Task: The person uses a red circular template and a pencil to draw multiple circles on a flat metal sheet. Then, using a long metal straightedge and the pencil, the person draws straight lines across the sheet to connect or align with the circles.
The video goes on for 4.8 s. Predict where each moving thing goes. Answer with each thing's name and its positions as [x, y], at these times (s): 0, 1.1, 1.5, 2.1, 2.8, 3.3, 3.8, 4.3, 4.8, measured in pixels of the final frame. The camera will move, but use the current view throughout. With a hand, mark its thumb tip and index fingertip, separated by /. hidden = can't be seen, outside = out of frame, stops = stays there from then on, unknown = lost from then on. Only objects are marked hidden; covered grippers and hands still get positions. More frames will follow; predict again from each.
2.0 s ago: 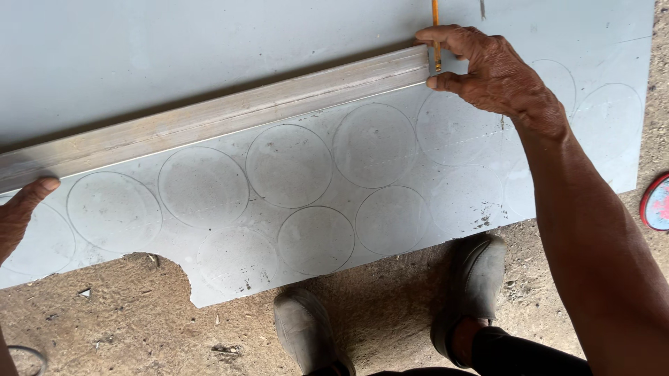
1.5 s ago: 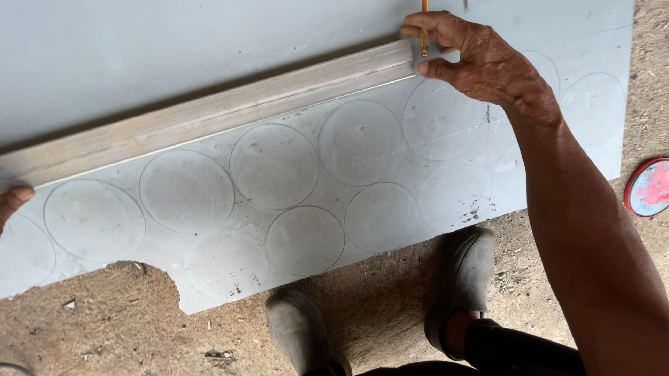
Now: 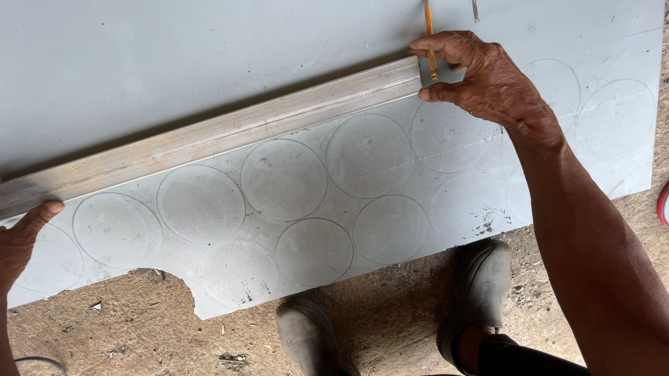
long metal straightedge: [209, 137] [220, 132] [224, 130] [218, 130] [218, 131] [248, 112] [229, 122] [218, 124] [222, 114]
orange pencil: [430, 37] [434, 37] [433, 37] [437, 35] [434, 35] [416, 55] [395, 77] [374, 100] [191, 179]
left hand: [76, 200]/[48, 199] [70, 206]/outside [70, 202]/[3, 177] [73, 201]/[10, 179] [74, 200]/[8, 170] [51, 203]/[0, 164] [66, 192]/outside [170, 138]/[143, 121] [165, 122]/[156, 101]
right hand: [419, 97]/[412, 50] [423, 98]/[420, 48] [424, 94]/[419, 47] [427, 89]/[424, 46] [436, 93]/[431, 44] unknown

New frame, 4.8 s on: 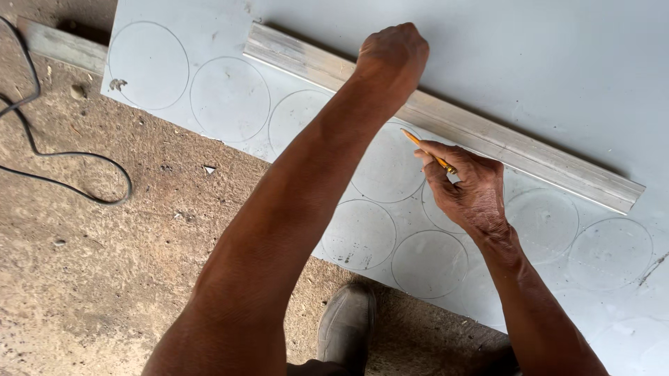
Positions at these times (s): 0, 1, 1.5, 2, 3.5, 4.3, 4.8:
long metal straightedge: [434, 113] [467, 125] [466, 127] [428, 118] [412, 116] [416, 115] [457, 125]
orange pencil: [429, 151] [365, 116] [357, 114] hidden [558, 216] [571, 221] [483, 175]
left hand: [389, 85]/[395, 66] [413, 98]/[413, 85] [414, 101]/[412, 82] [403, 98]/[409, 66] [374, 90]/[376, 81] [387, 90]/[388, 77] [411, 92]/[416, 73]
right hand: [423, 156]/[420, 145] [369, 130]/[364, 114] [355, 129]/[352, 108] [386, 157]/[387, 146] [564, 218]/[559, 209] [567, 224]/[566, 213] [393, 152]/[389, 135]

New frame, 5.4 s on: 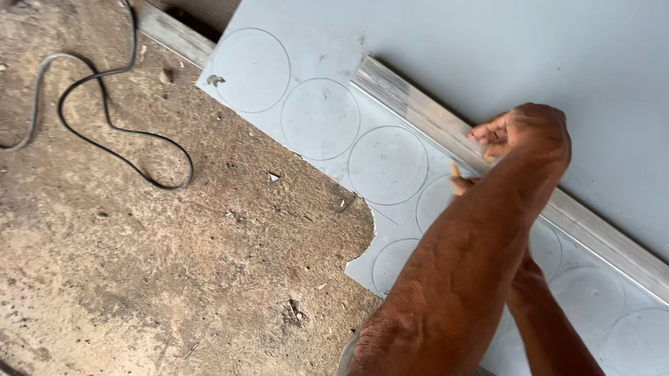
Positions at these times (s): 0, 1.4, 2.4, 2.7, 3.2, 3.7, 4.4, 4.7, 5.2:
long metal straightedge: [544, 198] [497, 177] [436, 172] [417, 267] outside outside outside [430, 368] [401, 341]
orange pencil: [459, 178] outside outside outside hidden hidden outside outside outside
left hand: [492, 155]/[499, 149] [471, 189]/[482, 162] [346, 242]/[328, 243] [357, 294]/[348, 270] outside/[442, 362] outside outside/[432, 372] outside/[419, 353] [395, 345]/[386, 330]
right hand: [455, 213]/[461, 189] outside outside outside outside outside outside outside outside

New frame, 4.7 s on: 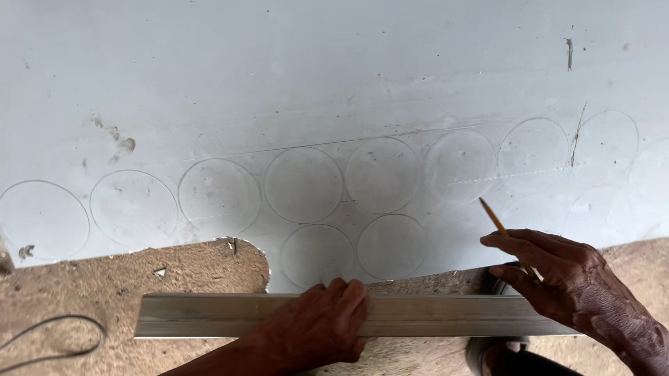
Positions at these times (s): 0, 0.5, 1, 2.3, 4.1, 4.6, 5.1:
long metal straightedge: [366, 315] [331, 314] [303, 306] [150, 135] [176, 143] [214, 104] [252, 109]
orange pencil: [508, 238] [584, 283] [454, 254] [319, 81] [345, 91] [413, 44] [471, 60]
left hand: [356, 346]/[352, 310] [330, 320]/[315, 315] [317, 324]/[306, 290] [148, 151]/[123, 99] unknown
right hand: [500, 278]/[488, 242] [534, 308]/[545, 268] [425, 303]/[435, 245] [335, 139]/[322, 96] [350, 138]/[339, 98] [410, 105]/[404, 60] [462, 116]/[461, 75]

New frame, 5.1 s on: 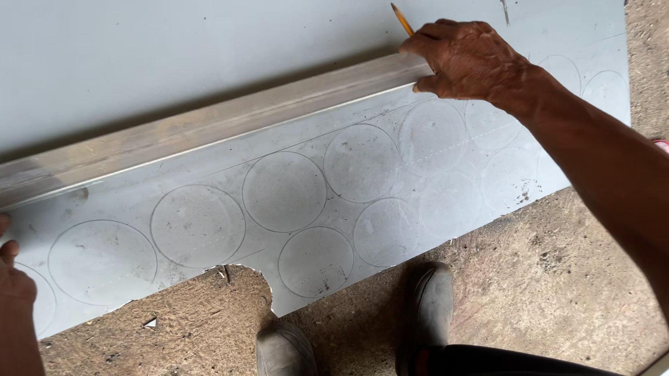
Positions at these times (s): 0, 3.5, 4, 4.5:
long metal straightedge: [204, 125] [321, 69] [290, 95] [290, 116]
orange pencil: [412, 34] [531, 1] outside [500, 30]
right hand: [416, 90]/[407, 50] [506, 39]/outside [499, 56]/[502, 8] [487, 78]/[489, 40]

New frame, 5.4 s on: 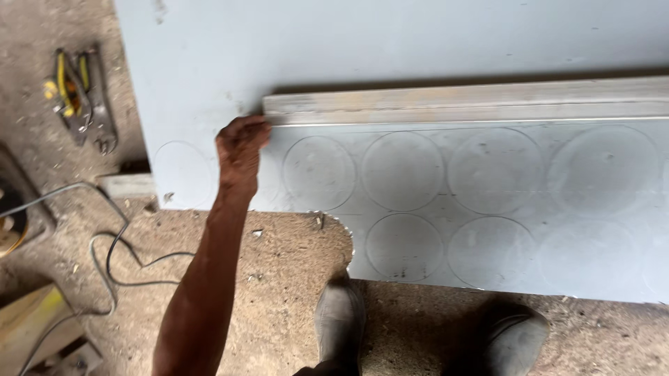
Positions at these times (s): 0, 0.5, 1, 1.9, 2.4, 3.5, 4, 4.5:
long metal straightedge: [470, 102] [463, 105] [484, 106] [445, 112] [446, 107] [473, 111] [468, 108] [474, 108]
left hand: [269, 127]/[263, 121] [273, 131]/[271, 125] [269, 138]/[263, 128] [244, 133]/[242, 132] [239, 129]/[237, 127] [254, 141]/[249, 133] [270, 139]/[264, 131] [272, 104]/[256, 98]

